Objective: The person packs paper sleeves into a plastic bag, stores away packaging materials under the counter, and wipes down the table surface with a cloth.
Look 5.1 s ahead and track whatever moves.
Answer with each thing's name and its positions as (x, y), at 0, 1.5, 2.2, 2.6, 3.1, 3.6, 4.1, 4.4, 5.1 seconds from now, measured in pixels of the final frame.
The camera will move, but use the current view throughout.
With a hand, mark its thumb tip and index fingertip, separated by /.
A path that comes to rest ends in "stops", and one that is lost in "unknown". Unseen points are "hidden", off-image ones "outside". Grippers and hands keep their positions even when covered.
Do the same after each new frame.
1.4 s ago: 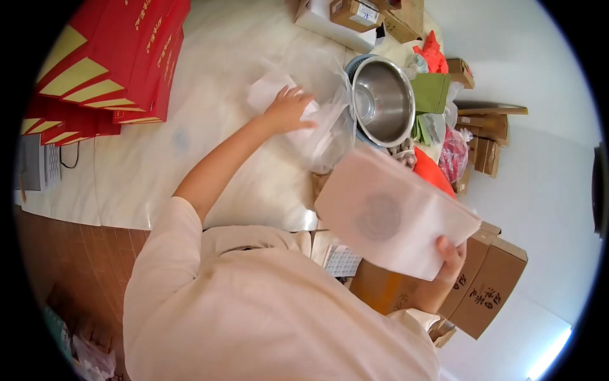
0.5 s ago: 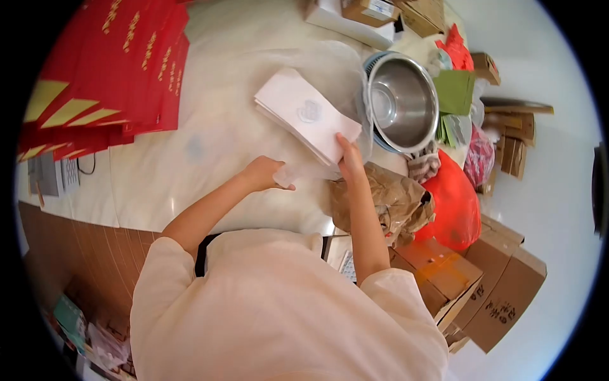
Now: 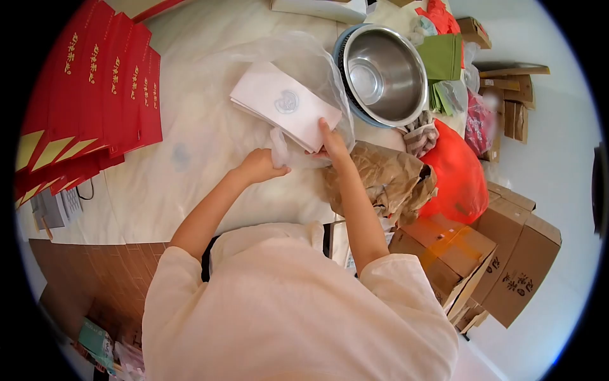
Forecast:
stack of white paper sleeves: (285, 105) (301, 108) (312, 110) stops
translucent plastic bag: (290, 100) (285, 113) (293, 109) (292, 108) (287, 102) (299, 125) (309, 139) (306, 132) (333, 142)
left hand: (287, 172)/(280, 164) (264, 89)/(254, 87) (252, 66)/(252, 51) (266, 79)/(262, 55) (253, 158)/(246, 140) (311, 180)/(318, 178) (326, 141)/(322, 141) (314, 97)/(310, 99) (300, 129)/(303, 140)
right hand: (321, 119)/(313, 132) (321, 121)/(335, 123) (348, 120)/(376, 110) (343, 113)/(363, 100) (331, 89)/(331, 81) (375, 103)/(374, 93) (318, 185)/(311, 183) (332, 183)/(356, 154) (390, 177)/(395, 175)

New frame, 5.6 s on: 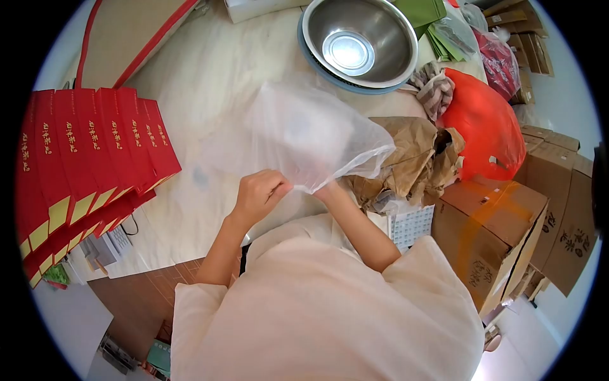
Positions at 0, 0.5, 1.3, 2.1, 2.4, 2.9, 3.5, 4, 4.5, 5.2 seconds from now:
stack of white paper sleeves: (303, 131) (301, 122) (291, 117) (285, 106) (283, 127) (303, 134) (303, 116) (280, 130) (266, 132) (282, 125)
translucent plastic bag: (309, 138) (294, 128) (272, 127) (268, 123) (262, 130) (282, 128) (291, 112) (279, 114) (279, 124) (277, 104)
left hand: (291, 184)/(281, 187) (184, 123)/(190, 119) (214, 121)/(213, 131) (204, 122)/(206, 133) (204, 123)/(210, 127) (245, 156)/(247, 152) (281, 127)/(275, 122) (257, 127)/(275, 125) (246, 138)/(276, 136) (262, 129)/(279, 131)
right hand: (306, 152)/(293, 147) (310, 152)/(303, 147) (225, 143)/(223, 132) (247, 119)/(241, 107) (276, 126)/(270, 110) (317, 122)/(325, 115) (293, 101)/(307, 91) (281, 121)/(299, 98) (258, 154)/(277, 117) (280, 107)/(301, 96)

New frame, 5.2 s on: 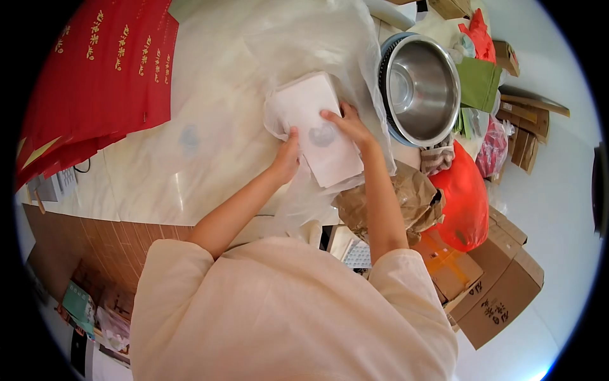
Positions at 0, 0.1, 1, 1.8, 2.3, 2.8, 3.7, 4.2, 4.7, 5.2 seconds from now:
stack of white paper sleeves: (317, 130) (316, 130) (317, 137) (295, 150) (325, 121) (318, 123) (341, 129) (339, 134) (316, 128) (304, 130)
translucent plastic bag: (319, 105) (322, 106) (316, 110) (383, 130) (316, 134) (324, 131) (421, 177) (416, 191) (420, 194) (360, 146)
left hand: (295, 125)/(304, 130) (295, 126)/(305, 131) (265, 149)/(276, 146) (333, 65)/(336, 61) (234, 182)/(233, 171) (272, 87)/(257, 86) (302, 120)/(314, 104) (311, 166)/(358, 164) (285, 168)/(332, 151) (287, 159)/(273, 128)
right hand: (324, 112)/(339, 106) (323, 113)/(337, 105) (330, 132)/(331, 120) (304, 153)/(318, 127) (334, 126)/(333, 109) (330, 130)/(340, 107) (379, 183)/(390, 177) (380, 175)/(386, 170) (412, 176)/(417, 175) (343, 123)/(350, 121)

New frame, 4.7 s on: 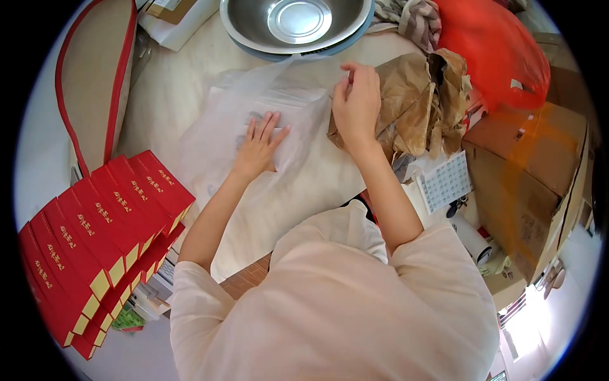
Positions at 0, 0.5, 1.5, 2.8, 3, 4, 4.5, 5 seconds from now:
stack of white paper sleeves: (259, 124) (247, 137) (263, 131) (244, 156) (247, 153) (269, 125) (242, 148) (245, 144)
translucent plastic bag: (257, 124) (218, 140) (222, 136) (197, 173) (184, 178) stops
left hand: (274, 169)/(287, 126) (257, 166)/(231, 155) (243, 146)/(246, 147) (236, 164)/(241, 159) (230, 164)/(239, 160) (251, 152)/(248, 150) (243, 158)/(243, 152) (247, 160)/(244, 160)
right hand: (345, 78)/(346, 71) (261, 103)/(270, 93) (286, 82)/(301, 70) (221, 169)/(231, 138) (219, 152)/(235, 126) (258, 74)/(269, 78) (228, 172)/(219, 120) (229, 163)/(225, 128)

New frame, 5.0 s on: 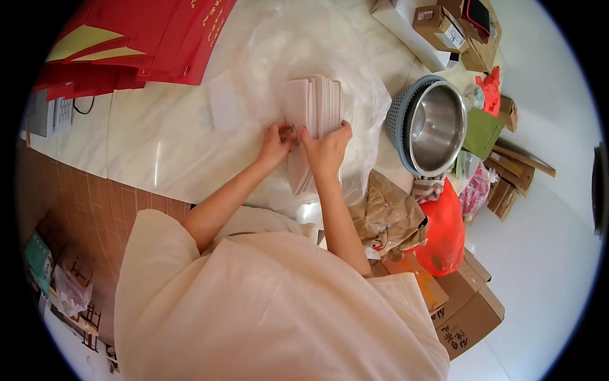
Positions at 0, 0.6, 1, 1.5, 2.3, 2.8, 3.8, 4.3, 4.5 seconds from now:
stack of white paper sleeves: (314, 129) (311, 136) (314, 121) (316, 134) (322, 128) (345, 133) (383, 168) (331, 160) (316, 152)
translucent plastic bag: (309, 110) (309, 110) (309, 110) (309, 110) (338, 101) (318, 138) (364, 171) (314, 178) (297, 167)
left hand: (292, 133)/(282, 125) (294, 133)/(286, 126) (336, 154)/(303, 119) (340, 64)/(361, 27) (346, 117)/(351, 116) (273, 210)/(282, 174) (295, 201)/(302, 182) (251, 244)/(251, 228) (225, 240)/(229, 224)
right hand: (304, 131)/(347, 121) (324, 122)/(345, 117) (300, 129)/(339, 107) (317, 136)/(346, 115) (336, 133)/(323, 126) (368, 146)/(358, 136) (417, 196)/(408, 175) (354, 165)/(338, 155) (340, 154)/(321, 146)

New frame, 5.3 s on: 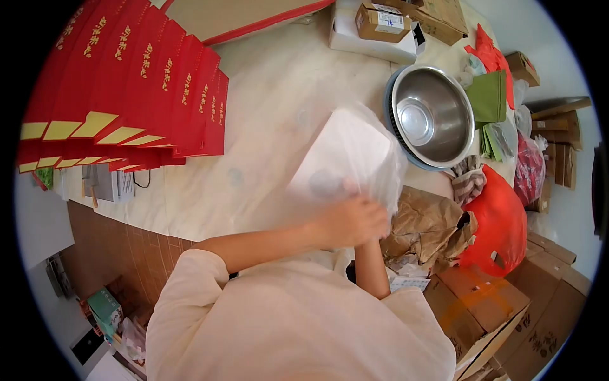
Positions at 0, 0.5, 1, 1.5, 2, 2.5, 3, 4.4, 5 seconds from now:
stack of white paper sleeves: (335, 167) (388, 192) (369, 214) (320, 183) (331, 179) (342, 200) (328, 183) (327, 177) (327, 177)
translucent plastic bag: (338, 167) (393, 183) (371, 219) (318, 202) (321, 175) (341, 204) (316, 196) (346, 193) (354, 197)
left hand: (373, 234)/(376, 227) (253, 99)/(350, 51) (296, 238)/(314, 235) (272, 261)/(279, 256) (236, 130)/(240, 110) (301, 212)/(316, 217) (294, 250)/(299, 259) (329, 222)/(332, 219) (326, 250)/(330, 238)
right hand: (359, 179)/(345, 171) (408, 217)/(400, 195) (400, 240)/(407, 216) (346, 181)/(340, 176) (369, 190)/(359, 172) (376, 213)/(371, 200) (352, 178)/(347, 175) (345, 231)/(363, 230) (332, 236)/(334, 230)

